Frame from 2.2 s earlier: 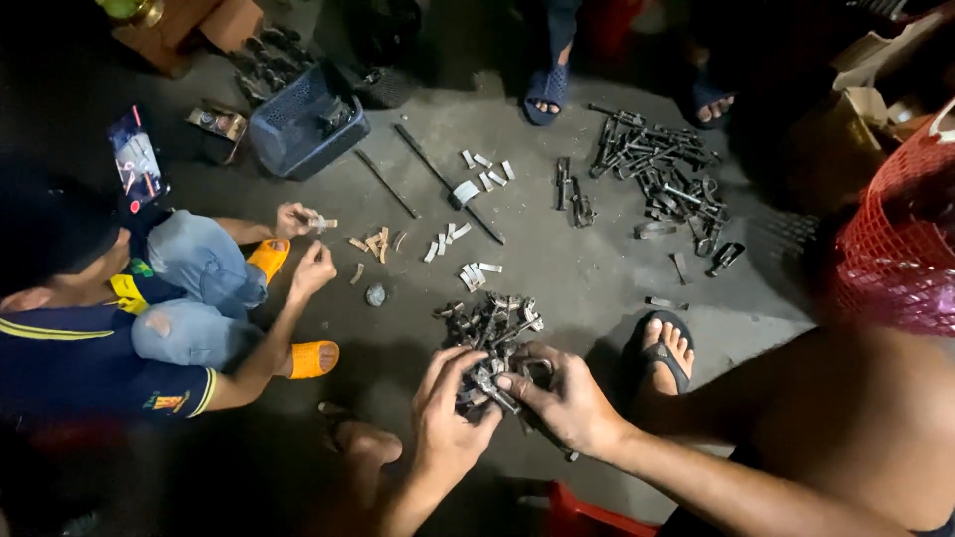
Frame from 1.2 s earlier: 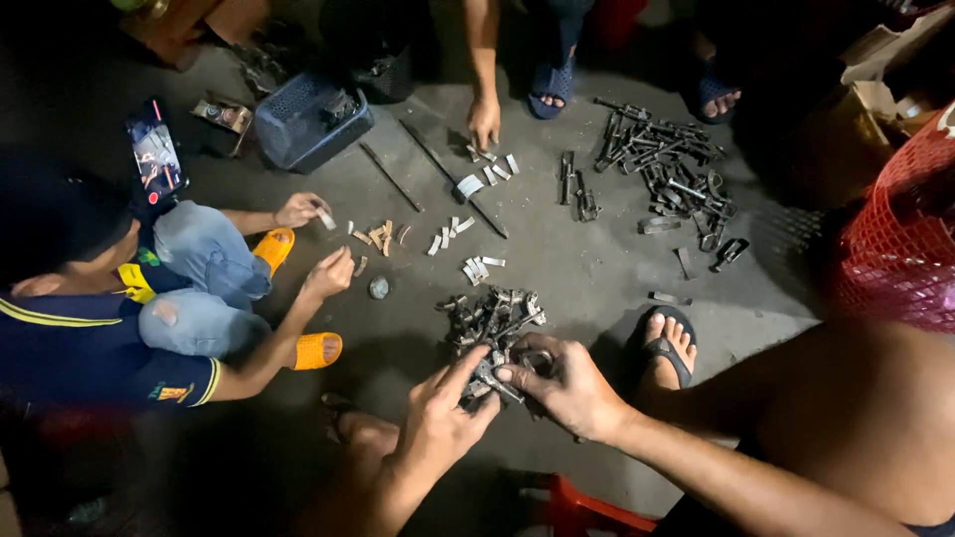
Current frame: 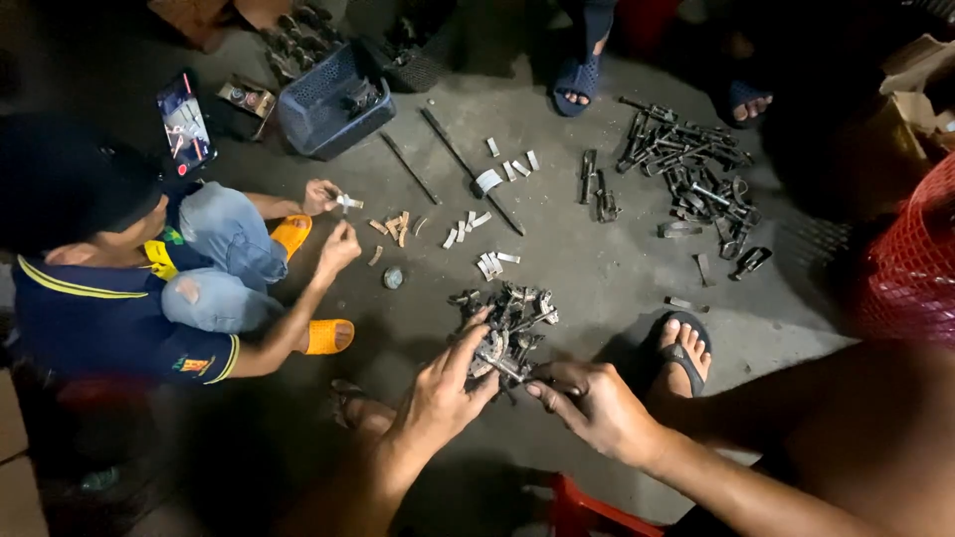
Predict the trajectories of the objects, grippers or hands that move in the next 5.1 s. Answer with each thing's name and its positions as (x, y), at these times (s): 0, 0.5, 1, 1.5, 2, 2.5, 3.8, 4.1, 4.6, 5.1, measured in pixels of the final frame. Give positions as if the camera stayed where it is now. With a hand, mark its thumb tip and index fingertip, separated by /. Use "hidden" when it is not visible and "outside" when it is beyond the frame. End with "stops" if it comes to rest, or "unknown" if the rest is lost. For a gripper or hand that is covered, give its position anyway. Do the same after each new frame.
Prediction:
brake shoe with bolt clamp: (503, 367) (504, 368) (505, 363) (501, 359) (503, 363) (508, 367) (503, 360) (486, 342) (474, 363) (472, 364)
left hand: (491, 375)/(481, 324) (491, 377)/(478, 324) (494, 375)/(479, 322) (494, 377)/(482, 322) (492, 378)/(485, 323) (497, 388)/(496, 333) (494, 377)/(488, 325) (480, 360)/(468, 311) stops
right hand: (535, 402)/(540, 388) (527, 411)/(544, 391) (541, 400)/(547, 395) (545, 408)/(550, 393) (532, 390)/(532, 387) (533, 363)/(528, 359) (532, 351)/(531, 354) (537, 378)/(543, 389) (523, 413)/(532, 409) (519, 413)/(523, 412)

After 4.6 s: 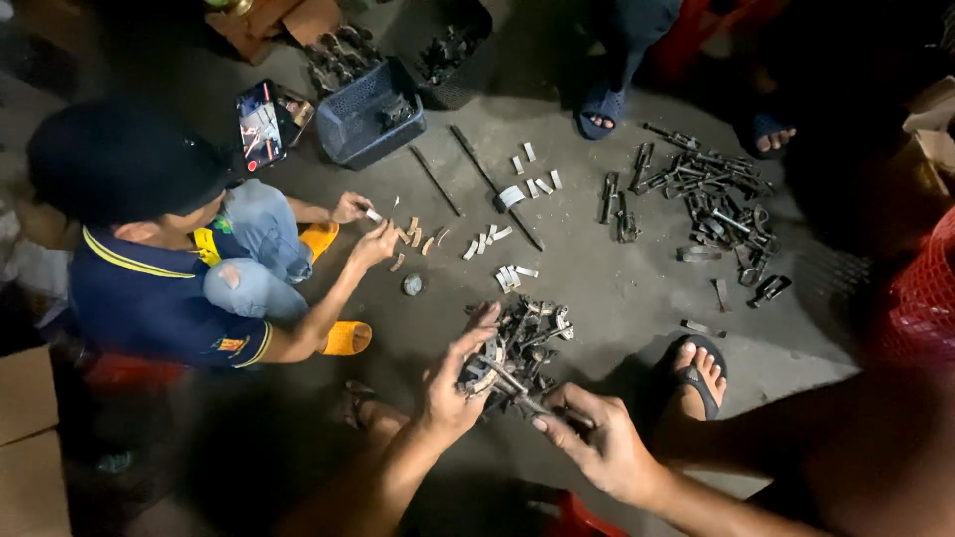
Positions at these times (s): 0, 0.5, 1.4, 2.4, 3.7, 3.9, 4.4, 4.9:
brake shoe with bolt clamp: (495, 373) (494, 373) (489, 384) (512, 382) (517, 376) (513, 375) (518, 377) (519, 367)
left hand: (497, 367)/(490, 332) (499, 372)/(495, 334) (510, 368)/(490, 337) (510, 392)/(496, 354) (522, 393)/(522, 360) (518, 388)/(519, 355) (529, 380)/(514, 347) (528, 367)/(518, 339)
right hand: (541, 425)/(550, 421) (538, 424)/(541, 424) (532, 423)/(535, 429) (567, 348)/(569, 359) (589, 355)/(586, 360) (592, 349)/(590, 374) (588, 348)/(582, 389) (576, 352)/(579, 393)

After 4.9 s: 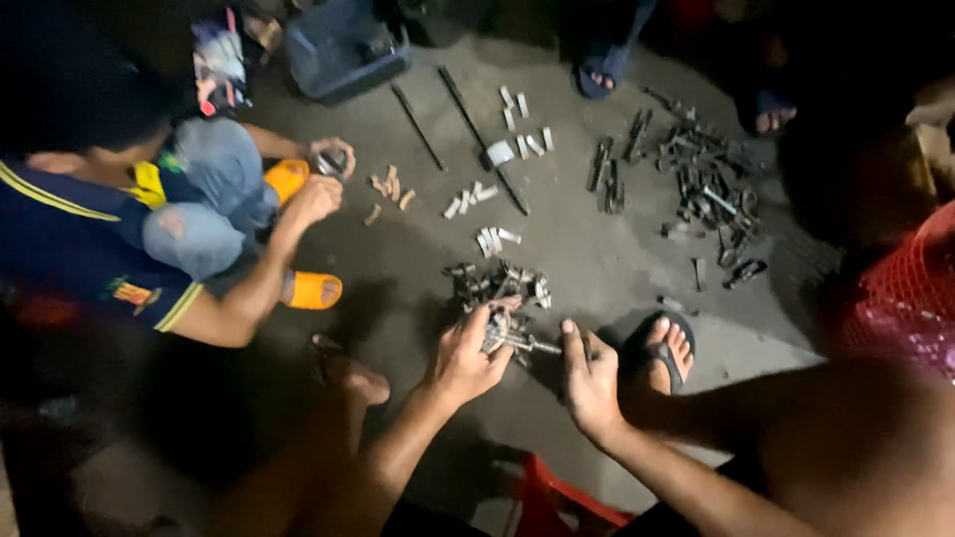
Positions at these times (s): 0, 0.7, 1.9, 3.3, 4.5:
brake shoe with bolt clamp: (506, 336) (479, 319) (481, 318) (484, 326) hidden
left hand: (515, 337)/(508, 307) (479, 310)/(459, 255) (477, 319)/(460, 256) (458, 326)/(455, 280) (287, 209)/(286, 219)
right hand: (567, 326)/(566, 368) (522, 378)/(519, 361) (523, 380)/(519, 360) (494, 333)/(495, 340) (711, 211)/(714, 219)

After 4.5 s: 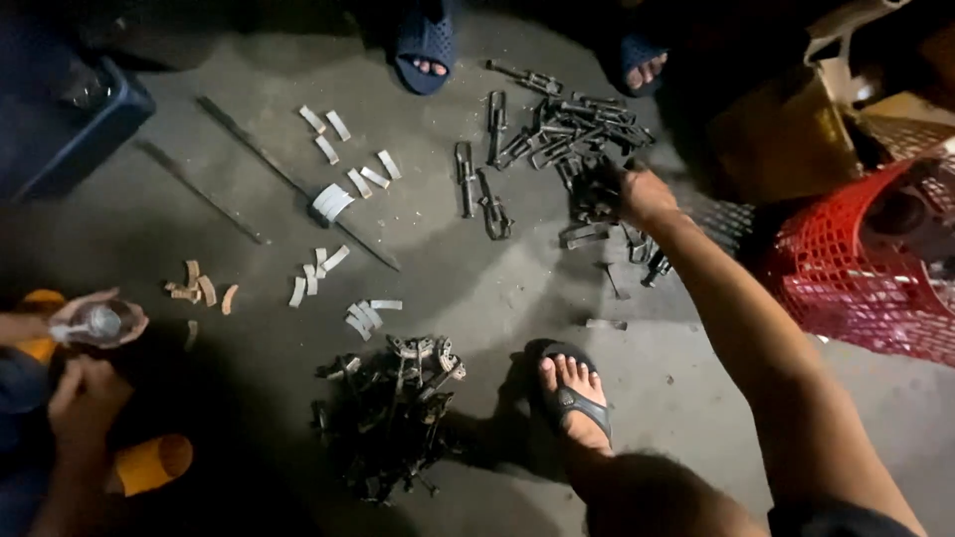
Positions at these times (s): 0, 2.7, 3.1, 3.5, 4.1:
curved metal brake shoe: hidden (507, 370) (500, 377) (476, 356) (453, 339)
dark metal bolt clamp: (609, 179) hidden hidden hidden (532, 346)
white-coated curved brake lining: (336, 206) (336, 206) (343, 219) (401, 266) (484, 332)
left hand: (83, 355)/(87, 372) (519, 372)/(518, 354) (516, 370)/(506, 352) (489, 352)/(487, 348) (461, 336)/(456, 333)
right hand: (634, 189)/(639, 195) (370, 247)/(359, 233) (351, 248)/(366, 257) (412, 263)/(396, 226) (513, 314)/(527, 326)

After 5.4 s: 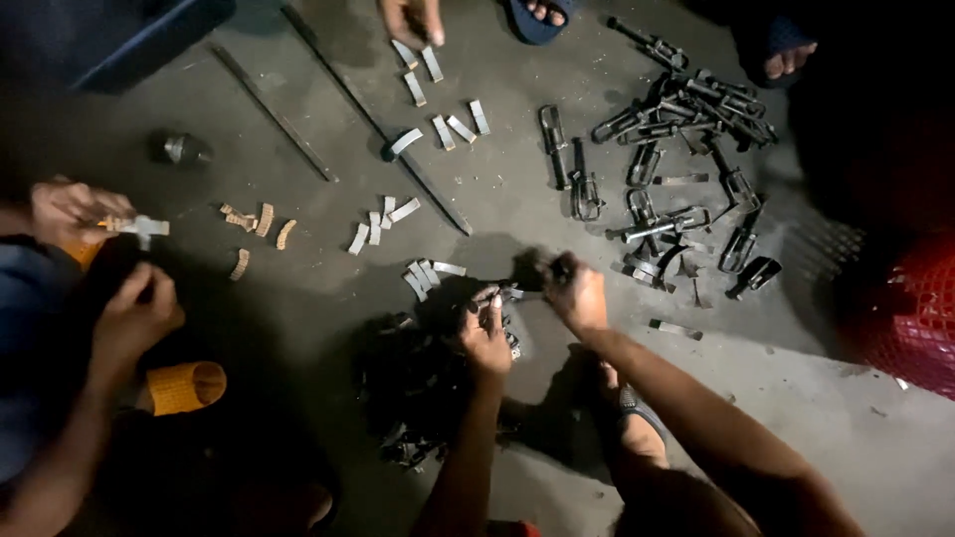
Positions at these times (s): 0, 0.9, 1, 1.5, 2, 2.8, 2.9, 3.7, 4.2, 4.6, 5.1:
curved metal brake shoe: (492, 297) (491, 298) (490, 297) (491, 296) (495, 294) (498, 294) (497, 293) (499, 288) (507, 287) stops
dark metal bolt clamp: (563, 276) (579, 301) (579, 319) (571, 325) (565, 321) (571, 300) (564, 297) (541, 305) (545, 304) (643, 314) (644, 310)
thin curved metal strip: hidden (525, 270) (533, 301) (525, 299) (526, 295) (527, 294) (529, 297) hidden hidden (596, 316) (603, 303)
left hand: (500, 300)/(495, 293) (499, 304)/(493, 296) (500, 303)/(496, 294) (503, 301)/(501, 295) (507, 298)/(503, 293) (505, 298)/(501, 292) (506, 297)/(501, 291) (506, 289)/(500, 284) (513, 289)/(508, 282) stops
right hand: (536, 269)/(551, 275) (538, 271)/(552, 285) (549, 296)/(562, 311) (544, 305)/(550, 309) (537, 295)/(543, 302) (548, 295)/(554, 310) (542, 298)/(554, 303) (537, 303)/(539, 286) (540, 305)/(544, 290) (637, 330)/(639, 299) (634, 324)/(637, 304)

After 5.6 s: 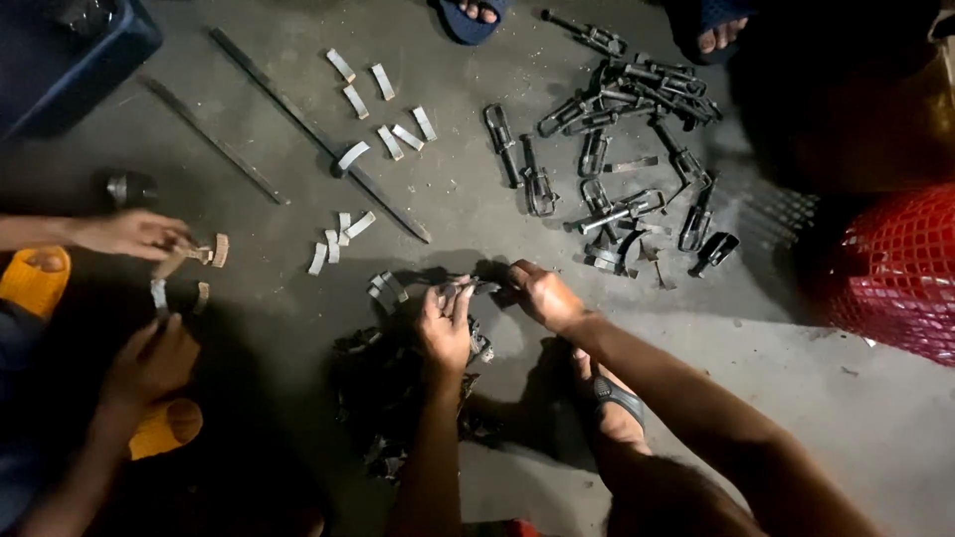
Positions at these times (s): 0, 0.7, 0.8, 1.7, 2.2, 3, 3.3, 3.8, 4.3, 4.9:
curved metal brake shoe: (461, 285) (462, 284) (465, 284) (475, 283) (485, 295) (467, 439) outside outside outside outside
dark metal bolt clamp: (512, 283) (505, 281) (505, 281) (491, 283) (511, 296) (501, 476) outside outside outside outside
left hand: (473, 288)/(461, 285) (474, 285)/(460, 280) (477, 283)/(464, 278) (467, 297)/(471, 257) (479, 294)/(448, 269) (485, 447)/(457, 407) outside outside outside outside
right hand: (510, 288)/(508, 278) (493, 295)/(495, 284) (493, 298)/(494, 284) (482, 293)/(480, 279) (501, 301)/(503, 289) (494, 482)/(502, 441) outside outside outside outside

